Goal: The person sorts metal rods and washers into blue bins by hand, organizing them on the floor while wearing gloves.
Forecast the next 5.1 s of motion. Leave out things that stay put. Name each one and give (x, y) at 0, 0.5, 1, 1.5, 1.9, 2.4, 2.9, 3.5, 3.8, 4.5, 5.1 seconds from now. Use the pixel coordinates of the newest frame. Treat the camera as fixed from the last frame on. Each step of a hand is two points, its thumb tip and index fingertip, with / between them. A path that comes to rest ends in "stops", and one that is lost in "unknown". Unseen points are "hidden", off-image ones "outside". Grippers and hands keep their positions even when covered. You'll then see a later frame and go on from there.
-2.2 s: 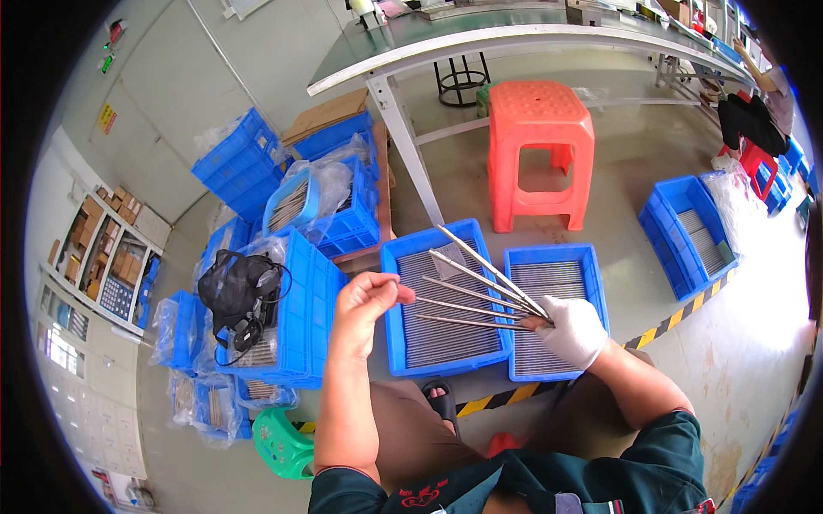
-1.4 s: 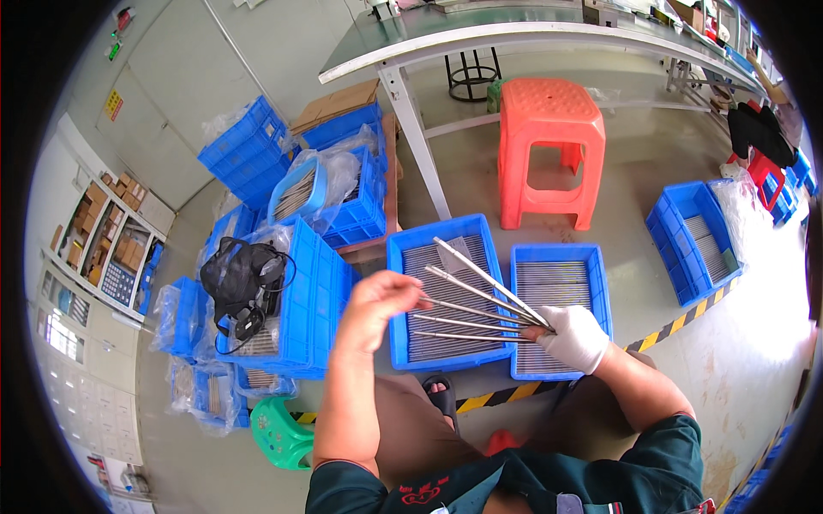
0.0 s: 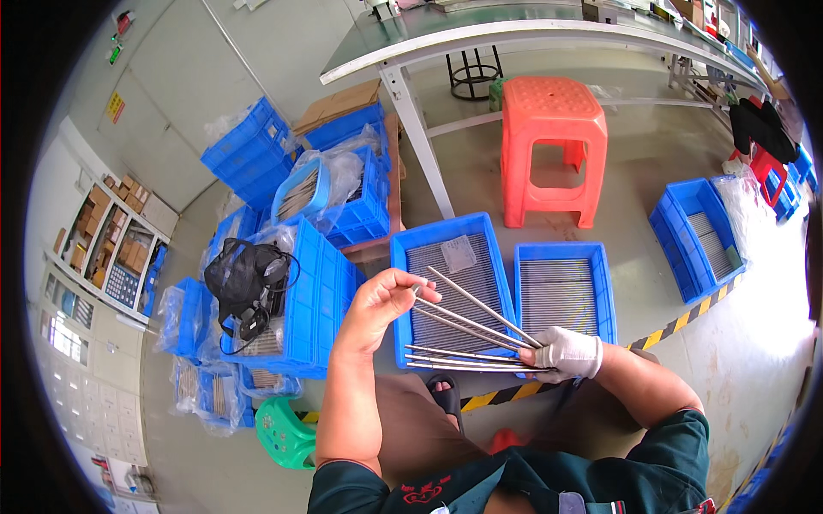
bunch of metal rods: (477, 337) (477, 335) (476, 354) (473, 356) (479, 342) (503, 314) (570, 271) (544, 280) (543, 280) hidden hidden
round metal washer-like ring gauge: (417, 289) (426, 297) (418, 289) (423, 301) (378, 270) (466, 270) (448, 253) (438, 275) (443, 275) (438, 285) (436, 288)
left hand: (413, 294)/(423, 285) (426, 299)/(429, 289) (410, 283)/(423, 283) (429, 305)/(433, 294) (373, 263)/(387, 264) (451, 257)/(474, 258) (435, 241)/(451, 241) (425, 263)/(439, 271) (431, 261)/(441, 271) (428, 271)/(436, 281) (422, 276)/(434, 283)
right hand: (516, 353)/(525, 371) (514, 350)/(527, 366) (516, 368)/(523, 379) (514, 374)/(522, 382) (518, 364)/(522, 360) (536, 339)/(555, 323) (586, 283)/(605, 283) (554, 276)/(566, 283) (551, 278)/(560, 277) stops

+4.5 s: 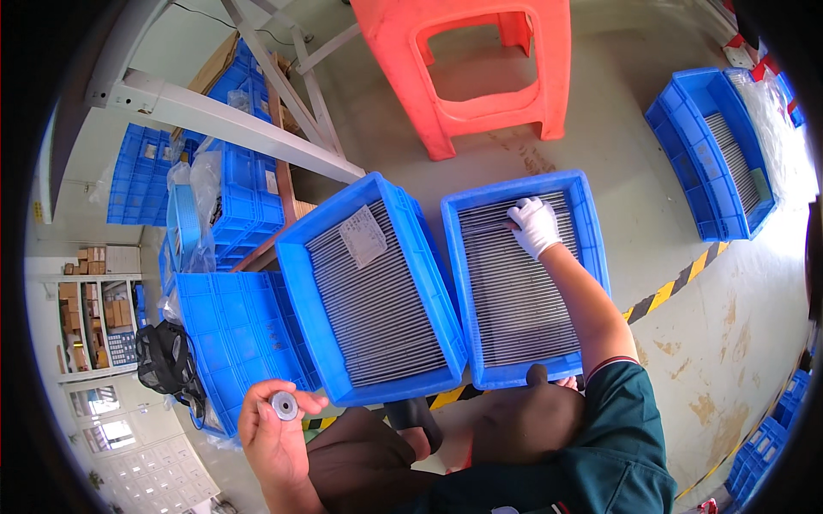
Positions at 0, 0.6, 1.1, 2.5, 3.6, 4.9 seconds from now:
bunch of metal rods: hidden hidden hidden (375, 313) (386, 385) (359, 400)
round metal washer-like ring gauge: (284, 406) (281, 414) (234, 437) (210, 430) (275, 415) (266, 406)
left hand: (258, 404)/(285, 389) (253, 413)/(282, 396) (211, 438)/(232, 416) (191, 427)/(206, 414) (271, 422)/(274, 401) (264, 414)/(267, 398)
right hand: (510, 222)/(517, 219) (515, 220)/(519, 216) (433, 300)/(425, 294) (404, 327)/(436, 314) (466, 430)/(502, 424) (448, 433)/(487, 440)

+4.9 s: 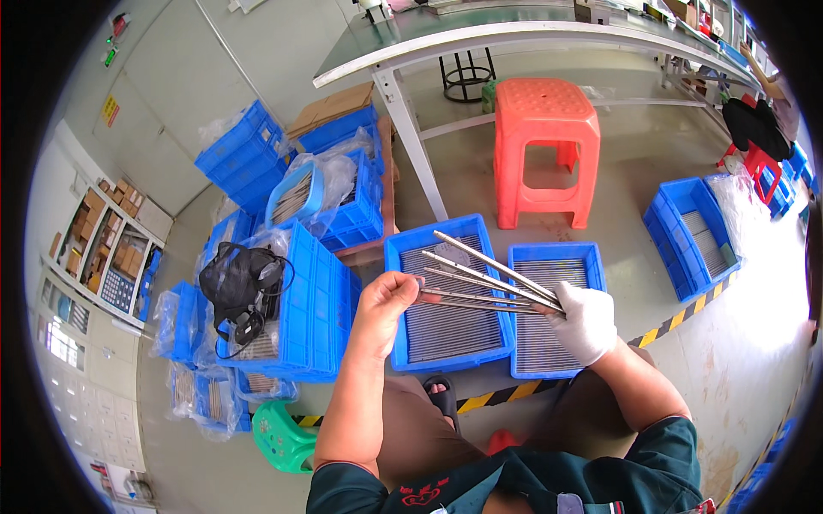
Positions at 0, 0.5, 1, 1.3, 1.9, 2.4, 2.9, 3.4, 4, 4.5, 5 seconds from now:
bunch of metal rods: (492, 283) (489, 283) (487, 285) (480, 292) (483, 306) (467, 324) (463, 327) (462, 332) (459, 344) (461, 346) (474, 305)
round metal washer-like ring gauge: (419, 283) (414, 288) (417, 286) (413, 279) (377, 272) (406, 290) (386, 284) (401, 289) (396, 293) (400, 297) (382, 280)
left hand: (416, 286)/(420, 280) (412, 284)/(419, 281) (412, 285)/(415, 278) (407, 280)/(413, 279) (379, 270)/(387, 267) (402, 292)/(409, 285) (387, 289)/(392, 281) (399, 293)/(405, 285) (393, 289)/(401, 284) (402, 300)/(404, 289) (372, 277)/(374, 266)
right hand: (541, 304)/(563, 305) (539, 306)/(559, 305) (531, 309)/(550, 307) (527, 316)/(546, 314) (523, 320)/(530, 331) (512, 340)/(520, 356) (509, 343)/(516, 360) (506, 341)/(517, 359) (502, 352)/(514, 367) (501, 354)/(513, 371) (514, 336)/(519, 355)

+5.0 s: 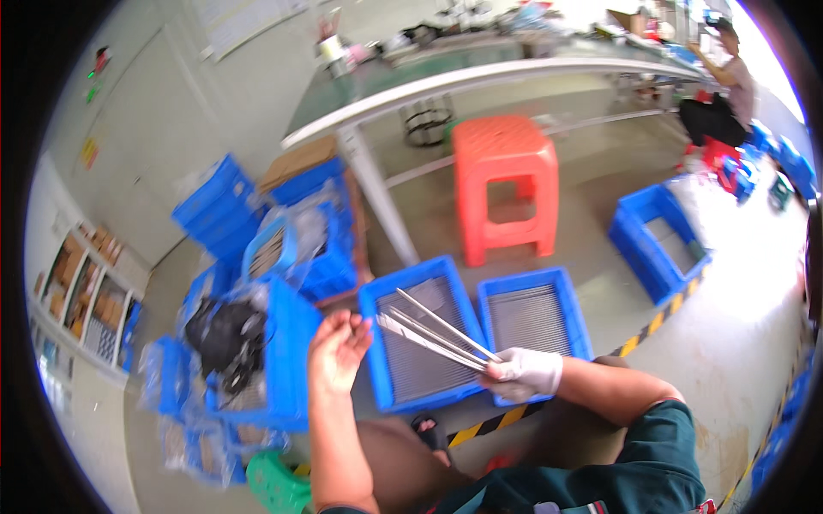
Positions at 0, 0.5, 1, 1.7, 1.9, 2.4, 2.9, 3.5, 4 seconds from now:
bunch of metal rods: (441, 344) (433, 360) (441, 363) (448, 312) (445, 312) (440, 318) stops
round metal washer-like ring gauge: (352, 330) hidden hidden (367, 332) (363, 335) (366, 339) (361, 345) (385, 352) (363, 342)
left hand: (343, 328)/(344, 318) (470, 351)/(469, 351) (439, 336)/(433, 329) (362, 335)/(366, 327) (350, 336)/(366, 330) (356, 339)/(369, 331) (359, 346)/(367, 335) (385, 352)/(389, 347) (355, 335)/(368, 335)
right hand: (483, 367)/(491, 384) (458, 372)/(459, 348) (466, 393)/(454, 407) (488, 340)/(494, 344) (489, 343)/(501, 341) (489, 345)/(505, 342) (484, 348)/(500, 342) (484, 344)/(501, 338) (489, 341)/(504, 335)

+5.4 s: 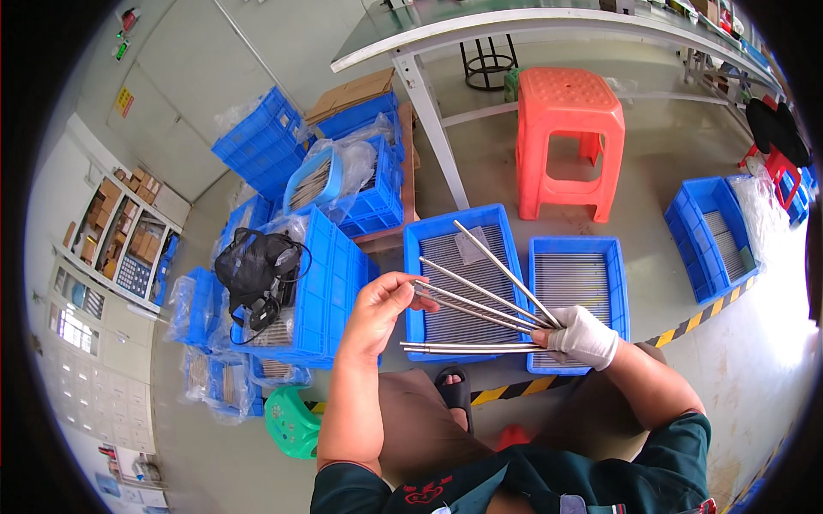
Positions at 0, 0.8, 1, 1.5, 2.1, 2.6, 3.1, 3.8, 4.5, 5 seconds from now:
bunch of metal rods: (486, 306) (482, 305) (477, 309) (470, 311) (464, 315) (468, 317) (473, 319) (469, 324) (474, 336) (470, 341)
round metal washer-like ring gauge: (413, 288) (397, 292) (404, 308) (388, 308) (370, 308) (397, 305) (395, 293) (422, 306) (400, 297) (417, 309)
left hand: (409, 286)/(424, 280) (403, 299)/(402, 278) (430, 314)/(429, 300) (376, 296)/(377, 294) (376, 315)/(381, 296) (402, 314)/(409, 298) (393, 294)/(400, 282) (427, 317)/(424, 298) (393, 297)/(403, 295) (417, 310)/(416, 304)
right hand: (531, 334)/(541, 345) (532, 332)/(539, 344) (525, 333)/(534, 346) (519, 337)/(532, 348) (514, 342)/(527, 354) (519, 343)/(528, 353) (524, 340)/(533, 353) (522, 343)/(523, 339) (524, 351)/(535, 368) (519, 356)/(524, 363)

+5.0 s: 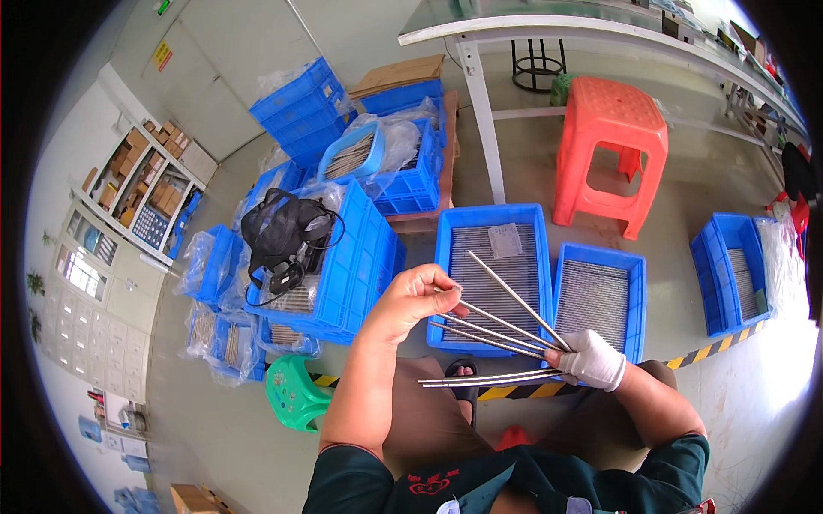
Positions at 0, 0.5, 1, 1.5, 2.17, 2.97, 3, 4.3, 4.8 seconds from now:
bunch of metal rods: (499, 334) (496, 353) (493, 359) (515, 295) (588, 270) (587, 275) (586, 275) hidden hidden
round metal washer-like ring gauge: (455, 294) (455, 269) (468, 291) (456, 252) (490, 220) (491, 259) (492, 259) (499, 274) (467, 260)
left hand: (456, 295)/(454, 288) (448, 267)/(455, 271) (469, 300)/(475, 286) (433, 245)/(463, 244) (488, 217)/(499, 215) (482, 246)/(490, 254) (484, 246)/(491, 255) (498, 261)/(496, 270) (457, 249)/(470, 254)
right hand: (545, 355)/(547, 364) (541, 364)/(550, 379) (538, 371)/(547, 385) (560, 334)/(581, 325) (616, 291)/(633, 283) (598, 283)/(610, 277) (597, 284)/(609, 278) (586, 281)/(587, 278) (591, 266)/(593, 257)

